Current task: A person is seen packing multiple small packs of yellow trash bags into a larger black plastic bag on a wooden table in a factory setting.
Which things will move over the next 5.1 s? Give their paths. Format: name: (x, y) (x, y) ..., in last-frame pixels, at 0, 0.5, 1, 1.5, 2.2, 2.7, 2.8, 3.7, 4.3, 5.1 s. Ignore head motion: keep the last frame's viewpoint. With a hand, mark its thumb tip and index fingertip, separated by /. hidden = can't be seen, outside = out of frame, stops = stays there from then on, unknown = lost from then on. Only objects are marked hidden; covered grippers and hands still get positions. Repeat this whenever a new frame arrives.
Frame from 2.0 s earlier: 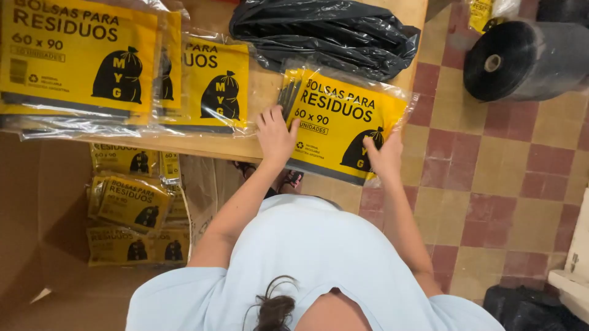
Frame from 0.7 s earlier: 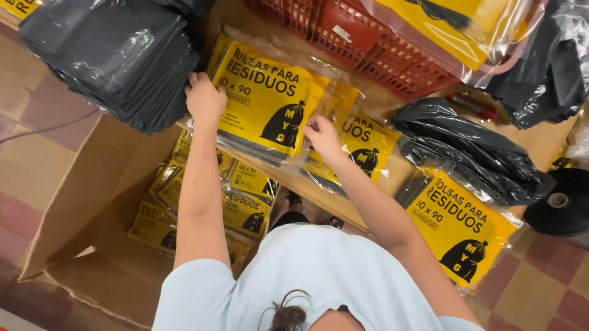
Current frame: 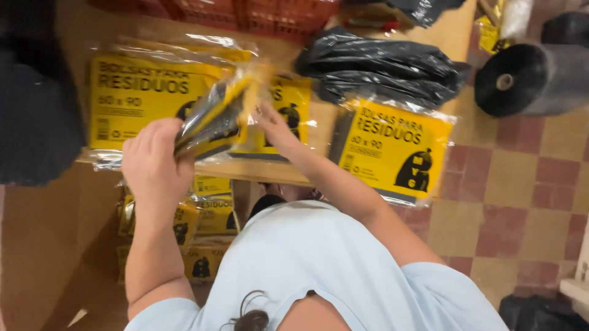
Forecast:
stack of yellow trash bag packs: (391, 152) (398, 151) (405, 151) (395, 152) stops
bunch of yellow trash bag packs: (221, 110) (423, 162) (411, 150) (399, 150) (399, 150) (399, 150) (399, 150) hidden hidden hidden
bunch of yellow trash bag packs: (147, 103) (147, 103) (147, 103) (147, 103) (182, 114) (196, 117) (180, 118) (381, 144) (401, 148) (401, 146)
bunch of yellow trash bag packs: hidden hidden hidden hidden hidden hidden hidden (193, 113) (193, 113) (174, 100)
left hand: (181, 142)/(181, 127) (355, 144)/(338, 133) (365, 139)/(346, 125) (278, 125)/(260, 117) (147, 116)/(126, 116) (137, 128)/(126, 131) (128, 131)/(110, 135) (332, 158)/(313, 131) (294, 122)/(283, 120) (138, 108)/(108, 112)
right hand: (250, 113)/(259, 102) (473, 171)/(483, 167) (437, 161)/(463, 152) (380, 152)/(400, 127) (237, 115)/(242, 111) (222, 122)/(227, 113) (217, 126)/(225, 125) (428, 152)/(440, 138) (443, 152)/(473, 142) (236, 100)/(239, 97)

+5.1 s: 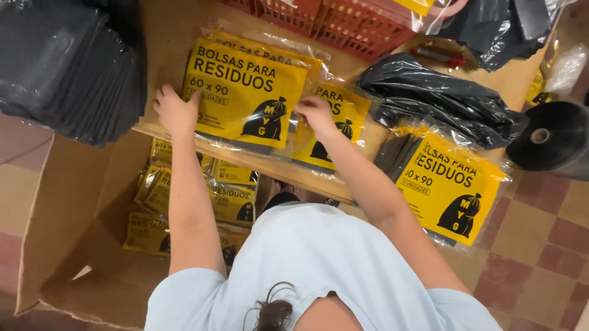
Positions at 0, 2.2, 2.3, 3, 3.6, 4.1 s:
bunch of yellow trash bag packs: (244, 95) (447, 195) stops
small bunch of yellow trash bag packs: hidden (260, 97) (260, 97) (265, 96) (301, 110) (314, 118)
right hand: (295, 105)/(297, 103) (324, 115)/(331, 110) (321, 116)/(330, 112) (313, 105)/(313, 113) (350, 129)/(351, 130) (354, 118)/(350, 127)

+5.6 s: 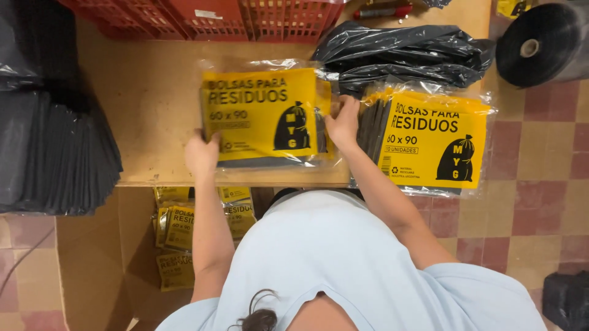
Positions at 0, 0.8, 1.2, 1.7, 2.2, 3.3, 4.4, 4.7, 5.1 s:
stack of yellow trash bag packs: (426, 140) (426, 140) (426, 140) (426, 140) (426, 140) (436, 147) (429, 144) stops
small bunch of yellow trash bag packs: (260, 115) (211, 131) (175, 162) (218, 131) (240, 138) (474, 158) hidden hidden hidden
yellow trash bag pack: (322, 115) (303, 108) (282, 143) (237, 120) (233, 137) (427, 138) hidden hidden hidden
left hand: (221, 136)/(210, 136) (219, 144)/(205, 139) (236, 124)/(266, 111) (180, 131)/(169, 132) (204, 158)/(191, 149) (407, 149)/(393, 137) (401, 150)/(394, 142) (404, 148)/(390, 135) (412, 153)/(394, 136)
right hand: (326, 119)/(340, 99) (313, 108)/(316, 105) (242, 170)/(259, 160) (276, 101)/(282, 98) (265, 128)/(272, 133) (471, 154)/(486, 139) (454, 162)/(468, 144) (452, 160)/(464, 144) (450, 161)/(463, 145)

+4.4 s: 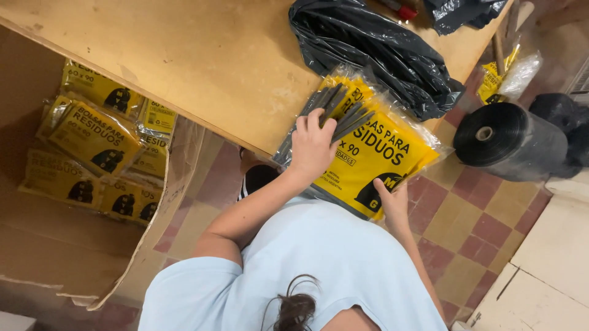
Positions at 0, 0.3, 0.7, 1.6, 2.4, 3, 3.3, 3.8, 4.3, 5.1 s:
stack of yellow trash bag packs: (361, 149) (361, 148) (359, 148) (357, 148) (355, 147) (356, 151) (356, 153) (355, 160) (341, 166) (388, 104)
left hand: (334, 142)/(330, 128) (337, 141)/(331, 121) (342, 150)/(334, 125) (337, 147)/(326, 122) (335, 147)/(319, 119) (335, 145)/(305, 113) (339, 145)/(298, 119) (340, 158)/(302, 134) (331, 168)/(300, 152) (401, 113)/(348, 75)
right hand: (374, 178)/(394, 169) (373, 174)/(391, 166) (371, 175)/(389, 167) (372, 171)/(391, 165) (369, 172)/(391, 167) (373, 171)/(409, 176) (382, 165)/(396, 169) (383, 164)/(399, 170) (364, 182)/(381, 163) (407, 135)/(425, 105)

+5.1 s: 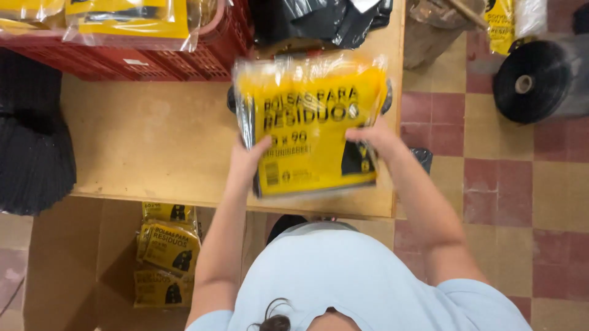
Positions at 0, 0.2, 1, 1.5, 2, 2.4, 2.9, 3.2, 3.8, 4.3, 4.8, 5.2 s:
stack of yellow trash bag packs: (311, 127) (302, 66) (284, 72) (297, 121) (294, 138) (307, 152) (294, 146) (299, 151) (314, 186) (298, 157) (279, 155) (273, 164)
large black plastic bag: (233, 98) (233, 98) (233, 98) (256, 158) (258, 159) (268, 122) (268, 134) (271, 135) (292, 129) (269, 132) (239, 137) (254, 151)
left hand: (286, 135)/(254, 127) (280, 72)/(264, 71) (284, 92)/(271, 98) (284, 207)/(272, 212) (250, 107)/(244, 108) (337, 110)/(339, 95) (241, 195)/(235, 175) (303, 154)/(275, 114) (364, 124)/(356, 110) (264, 182)/(262, 188) (275, 201)/(276, 201) (298, 205)/(306, 194)
right hand: (341, 142)/(350, 111) (337, 86)/(348, 62) (338, 85)/(341, 88) (340, 115)/(353, 108) (340, 141)/(345, 131) (339, 134)/(345, 127) (337, 133)/(343, 131) (337, 136)/(344, 129) (334, 138)/(338, 131) (312, 138)/(319, 127) (289, 135)/(299, 124) (294, 164)/(296, 151)

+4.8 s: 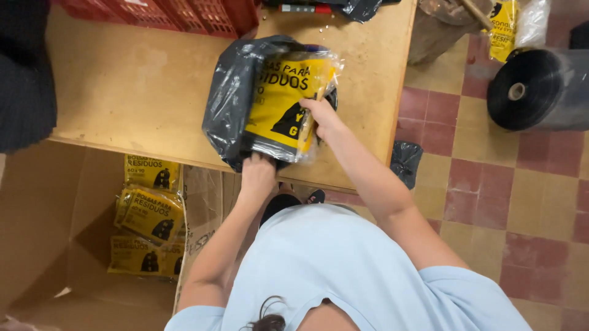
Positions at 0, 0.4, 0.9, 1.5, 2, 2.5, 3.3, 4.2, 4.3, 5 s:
stack of yellow trash bag packs: (287, 103) (281, 109) (315, 110) (315, 110) (315, 110) hidden hidden hidden hidden hidden
large black plastic bag: (239, 101) (253, 115) (268, 96) (287, 82) (295, 95) (307, 78) (321, 38) (321, 38) hidden hidden
left hand: (270, 169)/(270, 169) (294, 172)/(303, 161) (302, 157)/(288, 162) (341, 107)/(345, 112) (240, 121)/(216, 106) (212, 46)/(209, 47) (220, 249)/(220, 244) (202, 211)/(193, 210) (206, 205)/(199, 203) (198, 188)/(183, 188)
right hand: (292, 101)/(302, 93) (295, 129)/(297, 119) (317, 37)/(326, 57) (346, 40)/(345, 31) (373, 103)/(384, 93) (374, 85)/(402, 85) (218, 175)/(199, 169) (195, 194)/(183, 191) (192, 190)/(178, 187) (197, 184)/(190, 178)

